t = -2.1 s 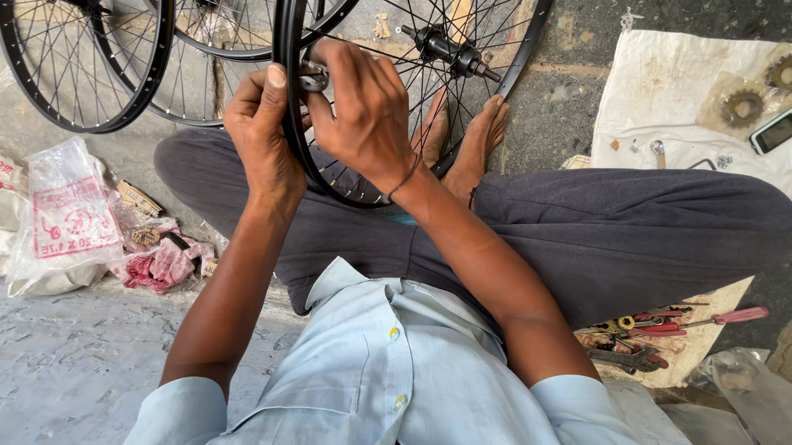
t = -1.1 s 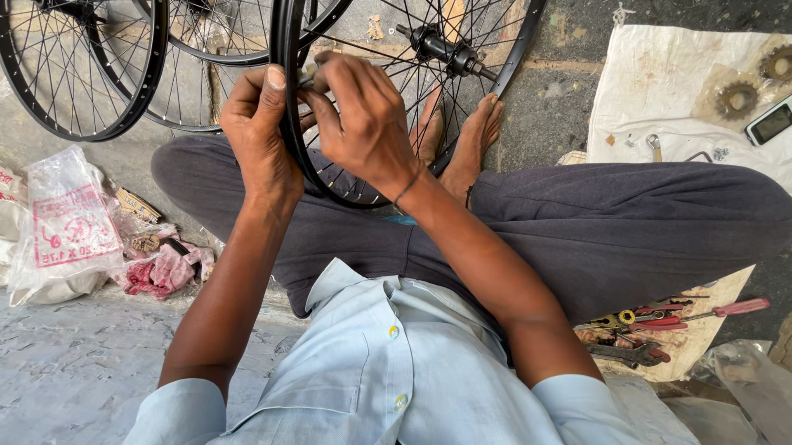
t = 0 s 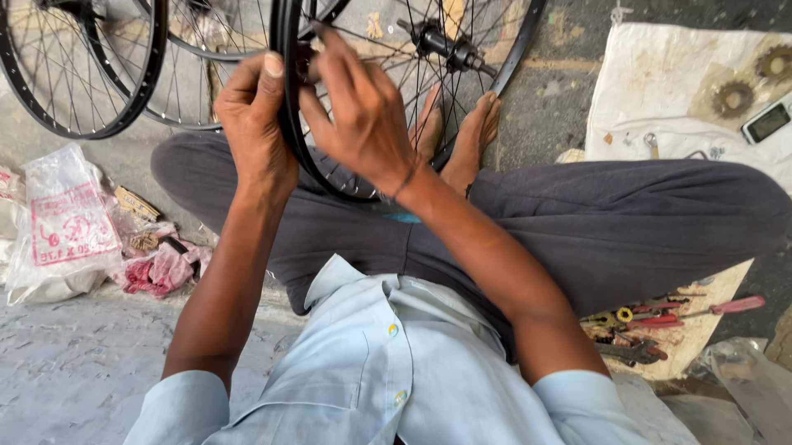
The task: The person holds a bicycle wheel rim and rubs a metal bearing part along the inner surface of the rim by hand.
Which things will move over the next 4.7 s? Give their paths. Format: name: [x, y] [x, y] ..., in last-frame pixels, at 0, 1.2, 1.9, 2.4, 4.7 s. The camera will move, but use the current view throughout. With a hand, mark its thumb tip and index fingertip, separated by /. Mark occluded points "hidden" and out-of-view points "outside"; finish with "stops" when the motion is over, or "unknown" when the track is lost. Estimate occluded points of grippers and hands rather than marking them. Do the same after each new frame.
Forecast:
black spoked bicycle wheel: [441, 44] [430, 50] [407, 52] [411, 49] [510, 20]
round metal spoke wrench: [307, 66] [354, 89] [310, 109] [302, 102] hidden
left hand: [270, 61]/[290, 58] [268, 76]/[296, 106] [268, 94]/[289, 106] [268, 88]/[289, 103] outside
right hand: [306, 83]/[315, 60] [343, 104]/[350, 74] [304, 122]/[314, 77] [315, 122]/[311, 100] [337, 148]/[336, 140]

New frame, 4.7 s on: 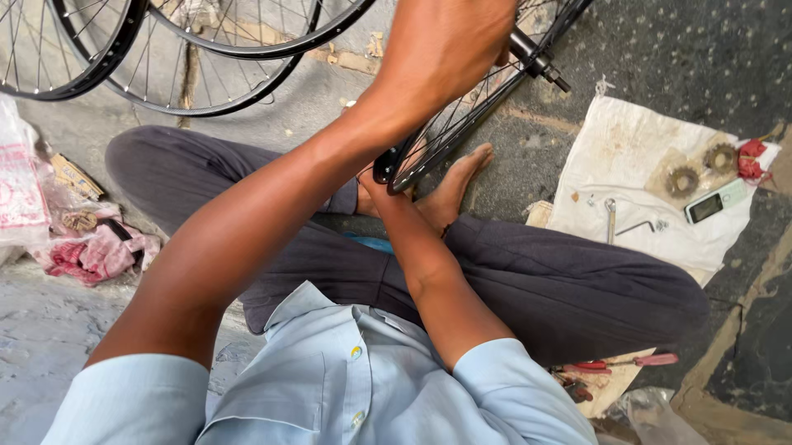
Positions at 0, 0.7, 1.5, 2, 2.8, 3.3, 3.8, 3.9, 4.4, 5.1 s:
black spoked bicycle wheel: [517, 47] [463, 72] [413, 54] [412, 56] [427, 59] [436, 65] [439, 62] [443, 66] [434, 72] [425, 65]
round metal spoke wrench: hidden [404, 191] [321, 85] [317, 80] [294, 80] [290, 81] [294, 68] [297, 74] [350, 73] [300, 92]
left hand: [502, 13]/[493, 15] [345, 56]/[374, 61] [252, 69]/[280, 69] [254, 70]/[282, 72] [253, 65]/[267, 68] [255, 65]/[272, 69] [254, 62]/[275, 78] [260, 62]/[278, 75] [271, 34]/[291, 79] [263, 65]/[286, 77]
right hand: [313, 128]/[313, 120] [399, 215]/[406, 203] [307, 109]/[322, 87] [301, 106]/[316, 82] [305, 95]/[302, 71] [307, 92]/[298, 42] [304, 85]/[299, 57] [299, 79]/[291, 33] [331, 96]/[352, 66] [317, 112]/[318, 81]

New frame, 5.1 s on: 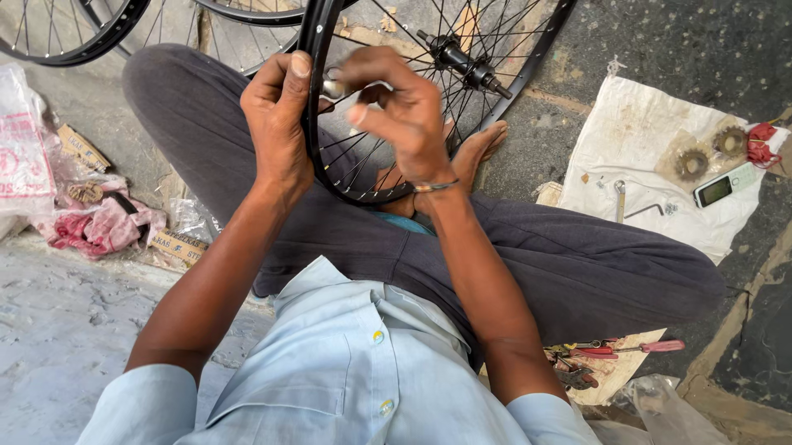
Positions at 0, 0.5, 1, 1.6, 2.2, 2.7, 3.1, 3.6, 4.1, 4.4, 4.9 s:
black spoked bicycle wheel: [460, 62] [469, 60] [468, 63] [462, 64] [486, 55] [494, 64] [493, 67] [493, 72] [497, 71] [487, 71] [485, 55]
round metal spoke wrench: [333, 85] [342, 74] [344, 70] [367, 71] [353, 55] [354, 70] [352, 67] [357, 66] [359, 65] [426, 67] [356, 85]
left hand: [301, 57]/[320, 70] [303, 52]/[322, 69] [303, 59]/[326, 75] [300, 19]/[322, 47] [316, 47]/[322, 63] [321, 52]/[331, 56] [317, 49]/[331, 58] [323, 53]/[343, 50] [310, 32]/[342, 47] [330, 24]/[348, 70] [319, 61]/[332, 76]
right hand: [349, 106]/[352, 74] [338, 84]/[345, 45] [346, 93]/[355, 77] [358, 83]/[367, 73] [360, 85]/[358, 49] [352, 63]/[361, 33] [355, 62]/[362, 41] [352, 77]/[369, 57] [349, 84]/[365, 67] [409, 82]/[433, 55] [342, 101]/[359, 59]

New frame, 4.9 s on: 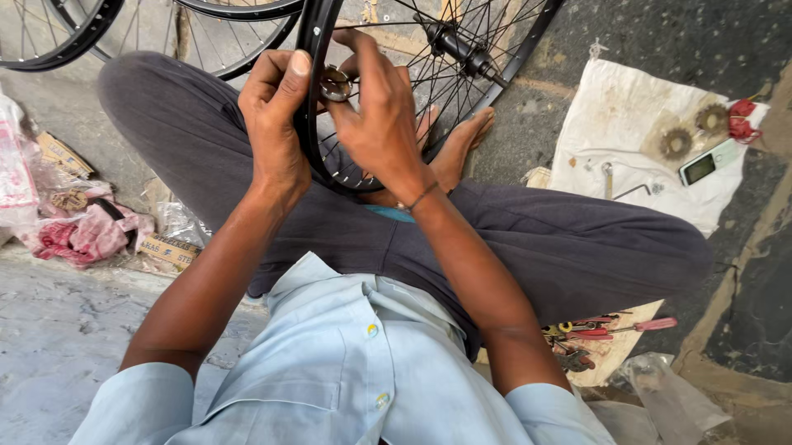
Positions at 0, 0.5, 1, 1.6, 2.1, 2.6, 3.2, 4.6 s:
black spoked bicycle wheel: [458, 48] [446, 58] [436, 57] [440, 54] [439, 56] [442, 56] [440, 57] [462, 52]
round metal spoke wrench: [334, 84] [325, 88] [318, 85] [323, 83] [327, 81] [332, 86] [325, 81] [315, 25]
left hand: [295, 61]/[310, 77] [284, 63]/[304, 81] [277, 59]/[303, 75] [281, 59]/[304, 81] [287, 60]/[309, 80] [289, 67]/[320, 68] [289, 57]/[296, 61] [273, 8]/[289, 24]
right hand: [321, 100]/[336, 58] [324, 105]/[319, 63] [320, 114]/[326, 77] [322, 102]/[328, 75] [314, 98]/[325, 45] [327, 92]/[333, 56] [316, 102]/[318, 62] [309, 36]/outside

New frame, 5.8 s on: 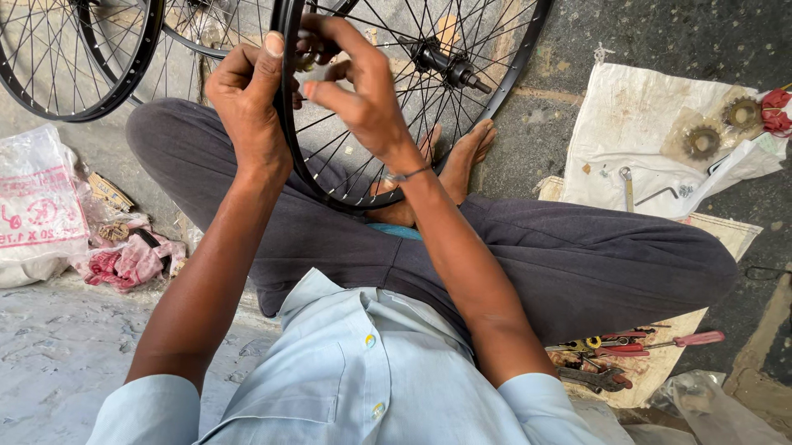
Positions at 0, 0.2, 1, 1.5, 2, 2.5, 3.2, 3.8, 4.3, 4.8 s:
black spoked bicycle wheel: [442, 64] [440, 65] [440, 66] [444, 76] [445, 70] [447, 60] [458, 71] stops
round metal spoke wrench: [306, 52] [305, 46] [336, 91] [332, 88] [328, 86] [336, 81] [347, 81] [330, 84] [328, 85] [332, 77]
left hand: [273, 45]/[284, 64] [275, 31]/[290, 43] [295, 73]/[313, 83] [291, 72]/[311, 85] [292, 65]/[314, 82] [297, 73]/[311, 105] [298, 79]/[304, 64] [296, 71]/[308, 69] [298, 68]/[306, 76] [294, 69]/[304, 69]
right hand: [315, 73]/[305, 35] [310, 64]/[312, 56] [325, 99]/[334, 66] [330, 99]/[333, 79] [332, 103]/[333, 53] [339, 95]/[345, 61] [350, 91]/[348, 68] [331, 98]/[334, 48] [332, 116]/[337, 78] [334, 106]/[341, 77]

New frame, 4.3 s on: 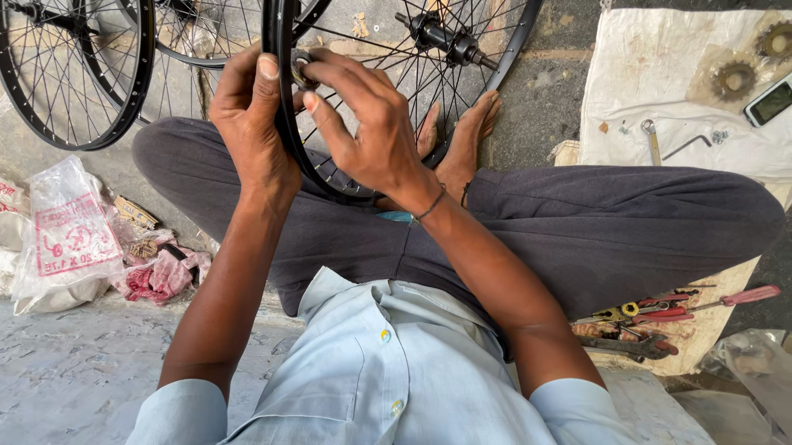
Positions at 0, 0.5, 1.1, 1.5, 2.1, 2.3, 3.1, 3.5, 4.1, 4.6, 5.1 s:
black spoked bicycle wheel: [442, 38] [445, 34] [449, 36] [454, 25] [434, 32] [426, 30] [432, 33] [433, 38] [429, 33] [428, 45] [428, 41]
round metal spoke wrench: [302, 69] [304, 60] [306, 60] [314, 49] [327, 94] [309, 98] [303, 102] [306, 102] [301, 93] [283, 60] [278, 57]
left hand: [267, 56]/[280, 64] [264, 57]/[277, 56] [266, 52]/[288, 41] [275, 58]/[291, 51] [276, 85]/[304, 115] [271, 85]/[286, 105] [262, 87]/[290, 95] [262, 87]/[289, 97] [250, 77]/[284, 83] [235, 44]/[254, 54] [228, 40]/[254, 52]
right hand: [313, 102]/[309, 60] [312, 90]/[312, 58] [305, 76]/[315, 60] [313, 65]/[319, 41] [340, 99]/[344, 66] [319, 108]/[314, 86] [318, 121]/[305, 70] [309, 123]/[312, 91] [301, 116]/[301, 79] [290, 73]/[284, 29] [293, 82]/[279, 44]

